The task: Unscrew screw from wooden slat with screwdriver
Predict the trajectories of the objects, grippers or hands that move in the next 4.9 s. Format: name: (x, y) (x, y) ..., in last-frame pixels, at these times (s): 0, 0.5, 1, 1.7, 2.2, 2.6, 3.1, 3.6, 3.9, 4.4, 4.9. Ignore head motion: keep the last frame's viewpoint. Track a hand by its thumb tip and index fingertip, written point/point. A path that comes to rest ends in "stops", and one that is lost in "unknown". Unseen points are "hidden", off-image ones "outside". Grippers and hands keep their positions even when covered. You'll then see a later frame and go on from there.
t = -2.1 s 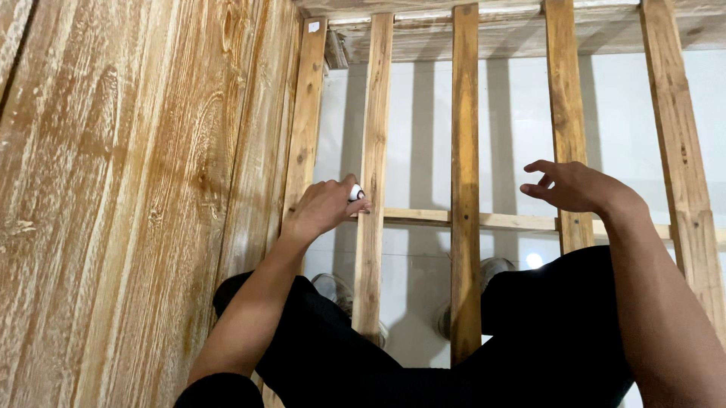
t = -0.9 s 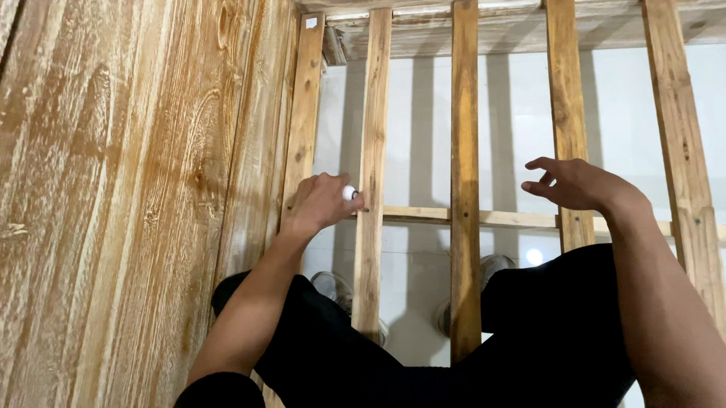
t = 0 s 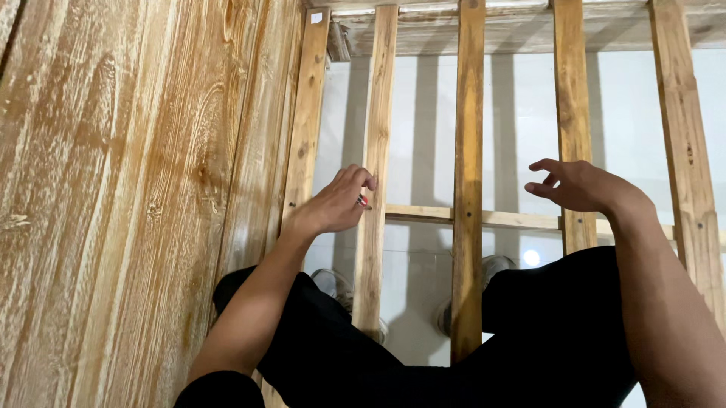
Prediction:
left hand: (353, 202)/(371, 194) (371, 178)/(345, 191) (365, 192)/(368, 154) (364, 177)/(333, 199) (356, 193)/(358, 160) (360, 198)/(367, 175) (365, 183)/(336, 190) (360, 171)/(337, 175) (361, 187)/(357, 176) (344, 200)/(361, 186) (367, 181)/(337, 192)

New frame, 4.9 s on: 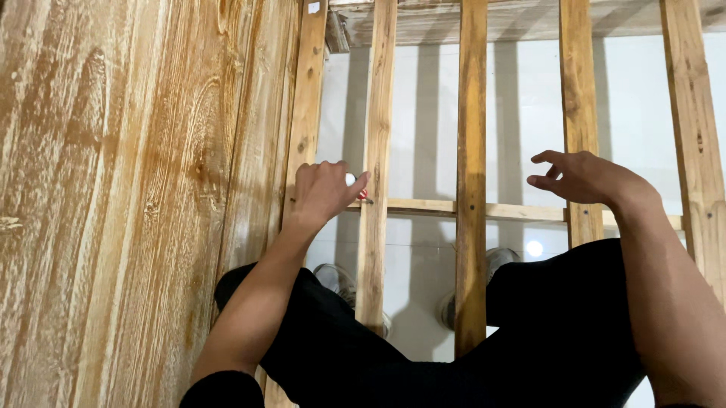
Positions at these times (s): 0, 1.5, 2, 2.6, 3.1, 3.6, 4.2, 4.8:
American flag pattern screwdriver: (356, 187) (356, 186) (364, 181) (438, 195) (446, 189) (470, 175) (478, 169) (497, 160)
left hand: (366, 175)/(336, 186) (364, 169)/(332, 181) (367, 166)/(342, 173) (433, 188)/(423, 184) (372, 195)/(377, 182) (366, 206)/(358, 205) (365, 207)/(363, 205) (377, 207)/(375, 197)
right hand: (531, 178)/(536, 162) (532, 177)/(537, 162) (532, 177)/(536, 161) (499, 211)/(497, 189) (451, 209)/(450, 198) (469, 192)/(471, 188) (472, 185)/(476, 184) (495, 164)/(483, 181)

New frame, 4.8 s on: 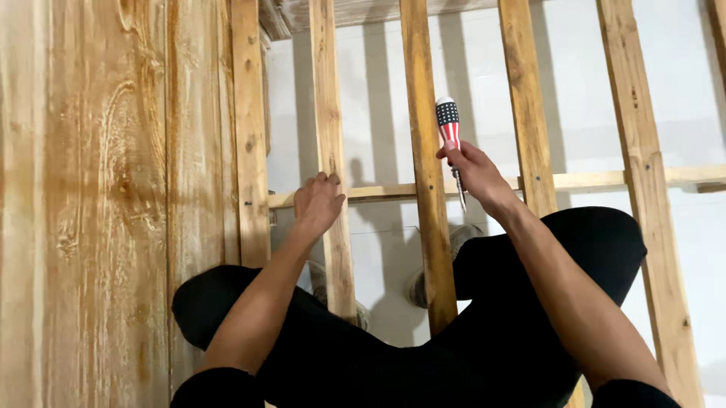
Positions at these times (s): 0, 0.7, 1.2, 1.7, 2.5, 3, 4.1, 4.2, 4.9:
American flag pattern screwdriver: (450, 136) (448, 162) (448, 166) (452, 168) (404, 151) (402, 179) hidden hidden hidden
left hand: (340, 198)/(336, 188) (361, 195)/(360, 184) (363, 193)/(361, 183) (364, 190)/(364, 181) (382, 166)/(387, 170) (377, 195)/(380, 190) unknown
right hand: (449, 141)/(439, 159) (437, 178)/(448, 168) (441, 183)/(439, 171) (443, 184)/(441, 171) (387, 133)/(399, 102) (400, 159)/(424, 163) unknown

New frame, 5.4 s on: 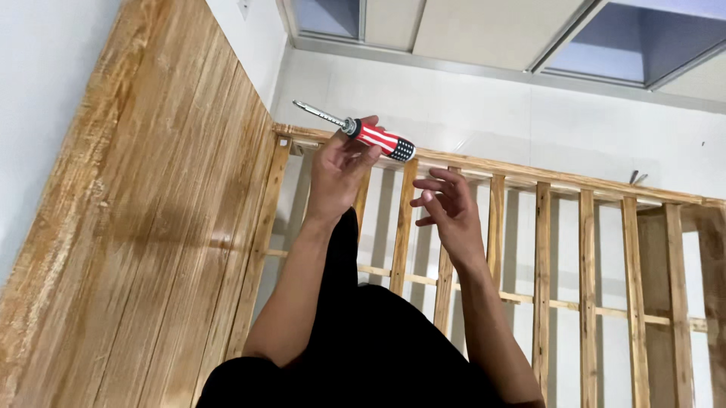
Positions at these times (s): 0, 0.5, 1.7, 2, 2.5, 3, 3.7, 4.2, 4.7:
American flag pattern screwdriver: (371, 135) (389, 58) outside outside (668, 13) (643, 71) (488, 101) (416, 189) (393, 219)
left hand: (382, 148)/(375, 119) (396, 66)/(386, 41) outside outside (678, 12)/(683, 15) (648, 64)/(665, 68) (487, 91)/(491, 113) (415, 179)/(417, 199) (388, 211)/(387, 234)
right hand: (425, 193)/(432, 171) (409, 97)/(462, 56) (432, 21)/(459, 11) (501, 23)/(560, 19) (649, 28)/(675, 30) (621, 90)/(638, 115) (456, 98)/(462, 120) (394, 181)/(396, 199) (378, 209)/(376, 226)

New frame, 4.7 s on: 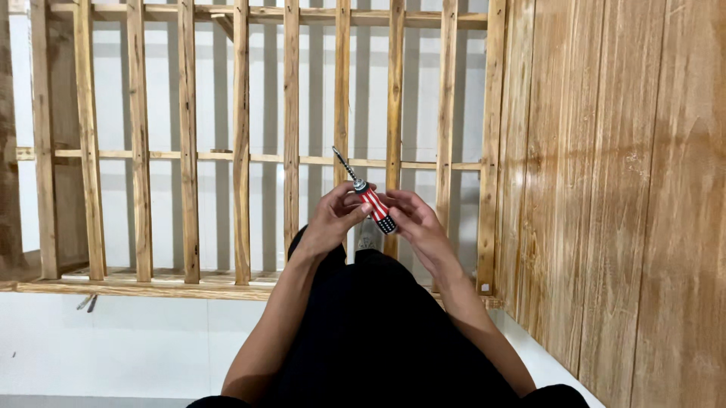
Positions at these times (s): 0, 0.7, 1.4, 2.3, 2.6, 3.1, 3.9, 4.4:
American flag pattern screwdriver: (370, 201) (390, 195) (374, 184) (376, 157) (378, 153) (366, 150) (411, 165) (407, 166)
left hand: (379, 208)/(376, 183) (398, 201)/(399, 179) (377, 189)/(383, 167) (363, 152)/(374, 151) (369, 161)/(373, 154) (367, 150)/(371, 150) (370, 207)/(370, 197) (351, 172)/(345, 165)
right hand: (389, 210)/(386, 192) (411, 211)/(407, 194) (398, 198)/(390, 187) (400, 168)/(403, 159) (403, 156)/(403, 150) (381, 159)/(385, 152) (409, 167)/(416, 161) (404, 168)/(412, 163)

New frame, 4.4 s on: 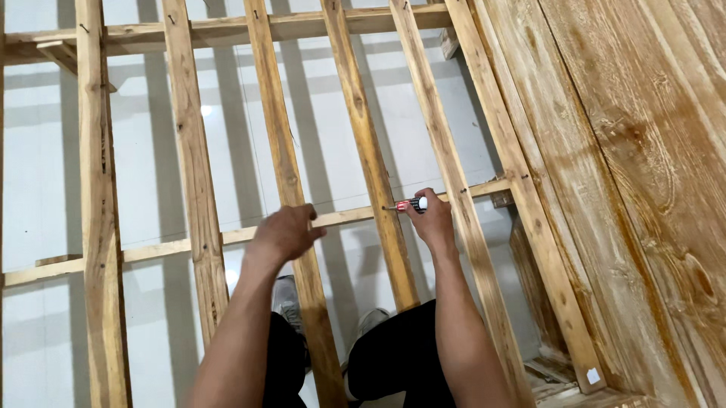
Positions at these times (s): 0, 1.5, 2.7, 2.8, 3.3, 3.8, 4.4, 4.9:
American flag pattern screwdriver: (410, 205) (386, 203) (389, 188) (384, 192) (391, 200) hidden hidden (393, 205)
left hand: (324, 230)/(310, 223) (360, 260)/(349, 242) (365, 239)/(358, 220) (360, 236)/(351, 215) (368, 208)/(355, 197) (377, 203)/(367, 189) (369, 204)/(358, 186) (358, 195)/(347, 181)
right hand: (406, 208)/(415, 200) (386, 211)/(385, 202) (382, 180)/(396, 187) (378, 193)/(388, 189) (389, 200)/(396, 197) (393, 204)/(390, 196) (390, 197)/(393, 198) (393, 203)/(399, 202)

